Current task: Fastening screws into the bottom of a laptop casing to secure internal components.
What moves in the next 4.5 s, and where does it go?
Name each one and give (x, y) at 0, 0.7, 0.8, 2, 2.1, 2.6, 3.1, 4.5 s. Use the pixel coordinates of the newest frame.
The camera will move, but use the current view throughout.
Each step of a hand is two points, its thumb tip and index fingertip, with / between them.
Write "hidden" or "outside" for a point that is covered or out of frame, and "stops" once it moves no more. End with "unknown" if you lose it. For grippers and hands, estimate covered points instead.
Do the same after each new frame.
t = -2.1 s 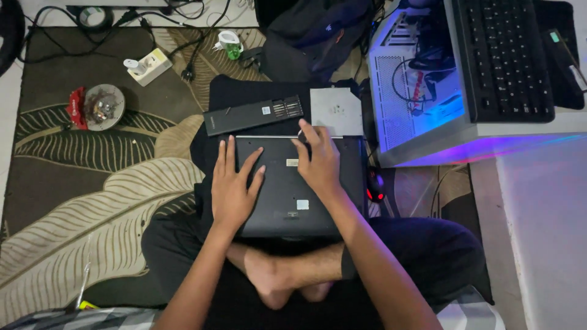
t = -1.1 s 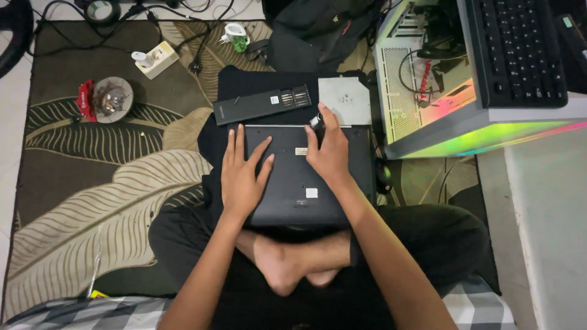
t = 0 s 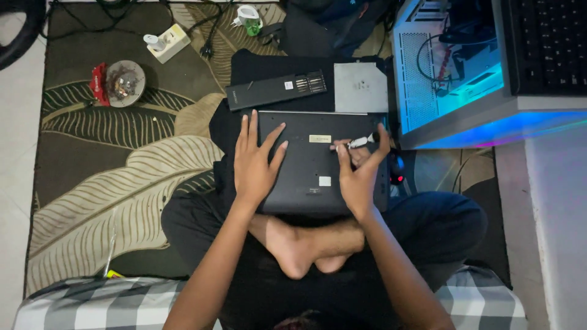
black and silver precision screwdriver: (359, 142) (324, 176) (326, 176) (411, 173) (421, 174) (400, 166) (401, 170) (401, 208)
left hand: (285, 143)/(283, 125) (287, 143)/(284, 124) (287, 142)/(285, 123) (285, 143)/(284, 124) (287, 142)/(284, 124) (287, 141)/(285, 123) (286, 143)/(283, 125) (236, 212)/(230, 208)
right hand: (342, 149)/(382, 127) (311, 179)/(329, 166) (316, 177)/(331, 165) (385, 171)/(442, 172) (405, 174)/(458, 171) (388, 173)/(418, 159) (387, 177)/(422, 162) (385, 212)/(413, 204)

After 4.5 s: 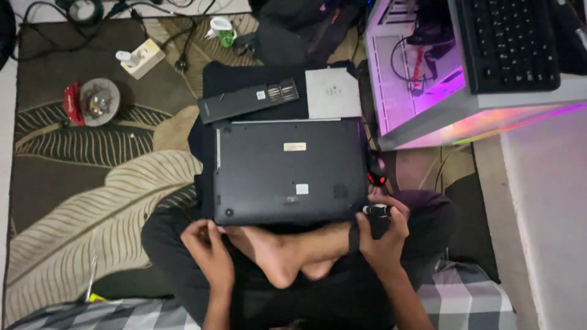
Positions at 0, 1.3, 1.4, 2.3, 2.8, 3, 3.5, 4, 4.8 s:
black and silver precision screwdriver: (375, 210) (351, 211) (348, 211) (348, 209) (336, 213) (342, 208) (336, 206) (332, 208) (324, 205)
left hand: (213, 227)/(208, 223) (221, 236)/(220, 233) (222, 235)/(220, 231) (211, 239)/(212, 231) (245, 192)/(244, 175) (263, 167)/(262, 144) (265, 163)/(262, 141) (262, 166)/(259, 143) (264, 154)/(265, 136)
right hand: (360, 215)/(385, 206) (337, 217)/(340, 212) (339, 216)/(342, 207) (338, 214)/(341, 206) (335, 222)/(340, 213) (333, 214)/(351, 203) (325, 218)/(341, 202) (323, 220)/(328, 211) (310, 213)/(312, 210)

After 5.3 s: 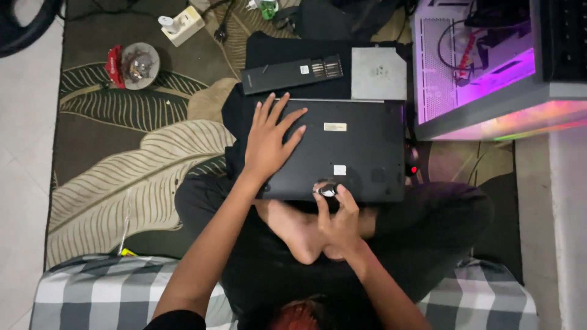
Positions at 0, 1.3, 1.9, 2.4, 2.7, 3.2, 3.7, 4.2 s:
black and silver precision screwdriver: (327, 191) (383, 143) (349, 155) (337, 159) (338, 161) (346, 161) (265, 177) (246, 183)
left hand: (303, 128)/(305, 110) (305, 127)/(307, 110) (306, 128)/(307, 110) (305, 127)/(306, 108) (297, 134)/(298, 105) (257, 174)/(264, 106) (252, 175)/(257, 105) (253, 177)/(254, 107)
right hand: (312, 195)/(336, 181) (369, 151)/(414, 132) (340, 163)/(362, 144) (330, 164)/(343, 152) (330, 163)/(344, 152) (335, 162)/(357, 150) (257, 187)/(273, 160) (242, 196)/(235, 184)

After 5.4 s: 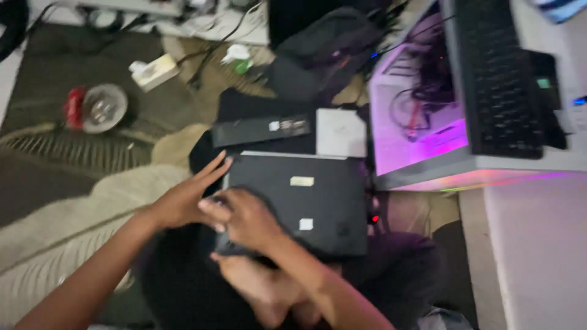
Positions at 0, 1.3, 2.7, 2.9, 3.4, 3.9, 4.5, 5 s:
black and silver precision screwdriver: (217, 203) (233, 202) (242, 150) (237, 150) (249, 144) (249, 141) (305, 152) (321, 148)
left hand: (219, 234)/(229, 162) (224, 233)/(238, 168) (230, 230)/(241, 179) (231, 228)/(243, 178) (230, 231)/(242, 175) (228, 233)/(241, 176) (225, 233)/(240, 170) (223, 230)/(238, 170)
right hand: (218, 212)/(202, 204) (229, 215)/(215, 197) (236, 159)/(242, 134) (234, 159)/(235, 138) (238, 155)/(254, 127) (237, 156)/(255, 124) (290, 165)/(322, 138) (305, 157)/(341, 135)

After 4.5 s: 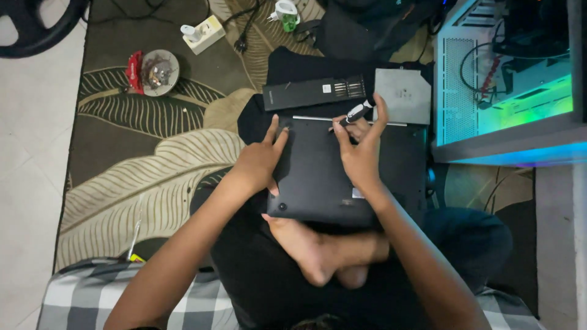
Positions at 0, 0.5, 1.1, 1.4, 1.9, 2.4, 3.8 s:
black and silver precision screwdriver: (357, 112) (376, 106) (318, 109) (296, 127) hidden hidden (395, 159)
left hand: (270, 193)/(285, 131) (268, 190)/(283, 130) (264, 193)/(280, 134) (260, 195)/(276, 135) (263, 199)/(277, 134) (265, 197)/(278, 135) (284, 147)/(275, 152)
right hand: (339, 126)/(379, 95) (356, 117)/(402, 91) (305, 120)/(326, 88) (296, 130)/(293, 111) (302, 123)/(300, 103) (303, 126)/(302, 103) (390, 164)/(395, 155)

